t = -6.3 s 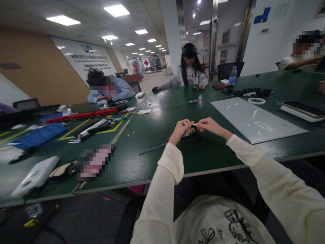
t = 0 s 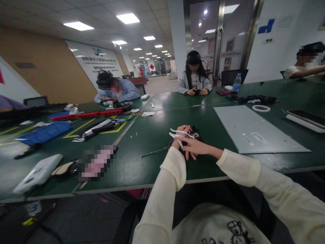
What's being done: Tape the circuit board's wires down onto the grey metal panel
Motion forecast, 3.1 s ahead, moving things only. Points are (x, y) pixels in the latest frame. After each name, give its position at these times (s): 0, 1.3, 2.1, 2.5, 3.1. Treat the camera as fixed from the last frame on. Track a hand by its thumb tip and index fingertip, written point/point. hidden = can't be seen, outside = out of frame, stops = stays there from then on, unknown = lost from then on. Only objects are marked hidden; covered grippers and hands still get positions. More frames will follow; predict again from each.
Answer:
black-framed circuit board with wires: hidden (194, 134) (191, 134) (189, 132) (187, 124)
grey metal panel: (255, 129) (255, 128) (249, 127) (237, 126) (216, 134)
white tape strip: hidden (179, 140) (177, 139) (175, 138) (167, 132)
white tape strip: hidden (184, 137) (182, 138) (179, 137) (172, 129)
white tape strip: (177, 140) (175, 139) (174, 139) (170, 137) (161, 131)
right hand: (182, 147)/(175, 137) (220, 123)/(221, 122) (213, 125)/(213, 124) (207, 129)/(205, 126) (200, 148)/(190, 144)

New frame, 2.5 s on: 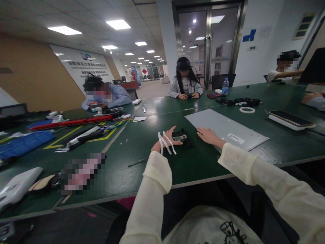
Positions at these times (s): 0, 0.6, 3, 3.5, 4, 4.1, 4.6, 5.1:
black-framed circuit board with wires: (180, 138) (178, 130) hidden (182, 136) stops
grey metal panel: (224, 129) (204, 138) (184, 142) stops
white tape strip: (166, 144) (157, 138) hidden (166, 144) stops
white tape strip: (170, 142) (162, 136) hidden (170, 141) (171, 142) (171, 142) (170, 140) (169, 139)
white tape strip: (161, 143) (151, 138) hidden (162, 146) stops
left hand: (182, 144)/(175, 126) (176, 138)/(174, 116) unknown
right hand: (198, 133)/(196, 131) (190, 152)/(181, 149) (188, 126)/(186, 124) (187, 131)/(186, 126) (185, 135)/(183, 129) stops

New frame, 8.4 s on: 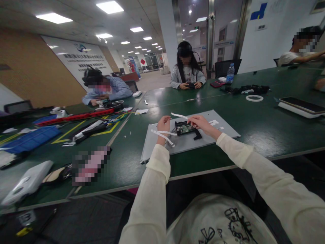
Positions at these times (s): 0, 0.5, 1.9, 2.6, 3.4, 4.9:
white tape strip: (166, 133) (168, 133) (176, 130) (175, 130) (174, 130) (190, 119)
white tape strip: (180, 116) (184, 119) (191, 122) (190, 121) (192, 122) (194, 122)
white tape strip: (164, 137) (165, 137) (171, 132) (170, 132) (170, 132) (165, 137)
left hand: (169, 120)/(170, 118) (173, 121)/(175, 116) (185, 122)/(186, 122) (184, 122)/(186, 122) (182, 119)/(184, 119) (179, 114)/(184, 123)
right hand: (188, 119)/(189, 124) (194, 119)/(193, 123) (196, 123)/(196, 128) (195, 125)/(197, 126) (200, 124)/(201, 126) (194, 117)/(197, 122)

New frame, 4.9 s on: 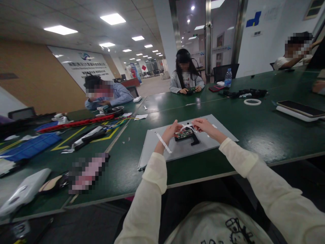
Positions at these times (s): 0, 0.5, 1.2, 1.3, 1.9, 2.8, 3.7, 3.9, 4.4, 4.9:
white tape strip: (187, 126) (193, 134) (195, 137) (195, 136) (196, 137) (196, 138) stops
white tape strip: (164, 144) (173, 149) (177, 150) (177, 150) (179, 149) (177, 151) (170, 149) (171, 149) (180, 128) (179, 129)
left hand: (178, 120)/(183, 129) (190, 134)/(188, 140) (190, 137)/(190, 129) (190, 136)/(190, 129) (191, 139)/(191, 131) (184, 141)/(188, 130) (176, 130)/(174, 121) (174, 129)/(173, 122) (178, 124)/(187, 128) (180, 126)/(184, 125)
right hand: (192, 122)/(195, 128) (196, 130)/(200, 132) (199, 133)/(202, 135) (199, 132)/(202, 134) (198, 135)/(203, 136) (204, 131)/(205, 132) (178, 158)/(176, 161) (181, 155)/(180, 160) (184, 137)/(183, 141) (183, 137)/(183, 142)

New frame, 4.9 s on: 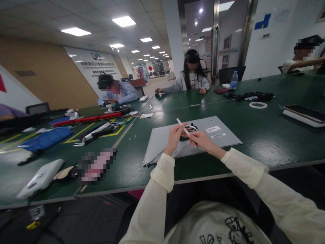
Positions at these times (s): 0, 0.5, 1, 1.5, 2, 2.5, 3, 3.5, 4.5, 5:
white tape strip: (183, 127) (184, 131) (183, 130) (177, 130) (180, 132) (183, 130) (184, 126) (187, 122) (173, 141) (169, 143)
left hand: (184, 125)/(188, 124) (175, 121)/(181, 124) (179, 123)/(181, 125) (168, 124)/(171, 125) (174, 124)/(177, 125) (178, 123)/(182, 125) (175, 123)/(176, 120) (174, 149)/(168, 139) (167, 149)/(169, 145) (164, 150)/(166, 139)
right hand: (187, 135)/(186, 140) (187, 138)/(185, 140) (188, 137)/(185, 138) (191, 135)/(187, 134) (188, 142)/(185, 129) (188, 138)/(186, 127) (191, 133)/(189, 133) (192, 131)/(190, 129) (175, 140)/(173, 140) (174, 142)/(172, 143)

